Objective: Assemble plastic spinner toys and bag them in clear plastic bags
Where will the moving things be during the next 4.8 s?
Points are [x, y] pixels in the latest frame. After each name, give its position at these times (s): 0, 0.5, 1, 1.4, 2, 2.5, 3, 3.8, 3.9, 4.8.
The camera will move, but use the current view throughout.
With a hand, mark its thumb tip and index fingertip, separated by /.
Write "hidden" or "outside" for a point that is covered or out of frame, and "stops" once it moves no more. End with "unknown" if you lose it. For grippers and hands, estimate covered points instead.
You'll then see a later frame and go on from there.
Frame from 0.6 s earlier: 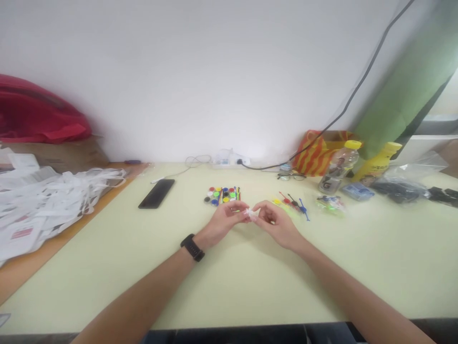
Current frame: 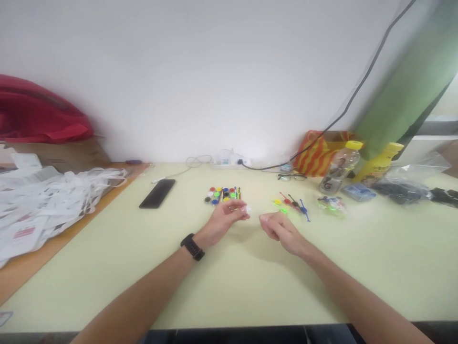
right hand: [261, 217]/[273, 240] [254, 218]/[251, 210] [263, 213]/[257, 203] [264, 215]/[263, 194] [256, 216]/[258, 219] [256, 216]/[257, 213] [260, 213]/[268, 226] [253, 222]/[255, 229] [253, 222]/[255, 230] [263, 208]/[259, 204]

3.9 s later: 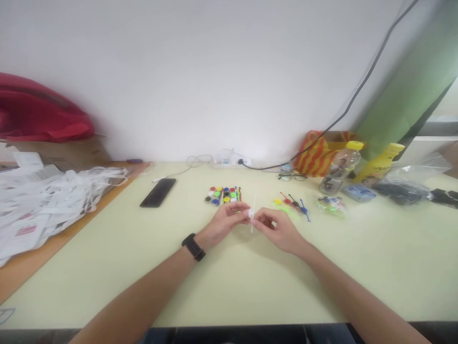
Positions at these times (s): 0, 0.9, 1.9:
right hand: [253, 221]/[255, 229] [263, 207]/[259, 204] [253, 215]/[256, 221]

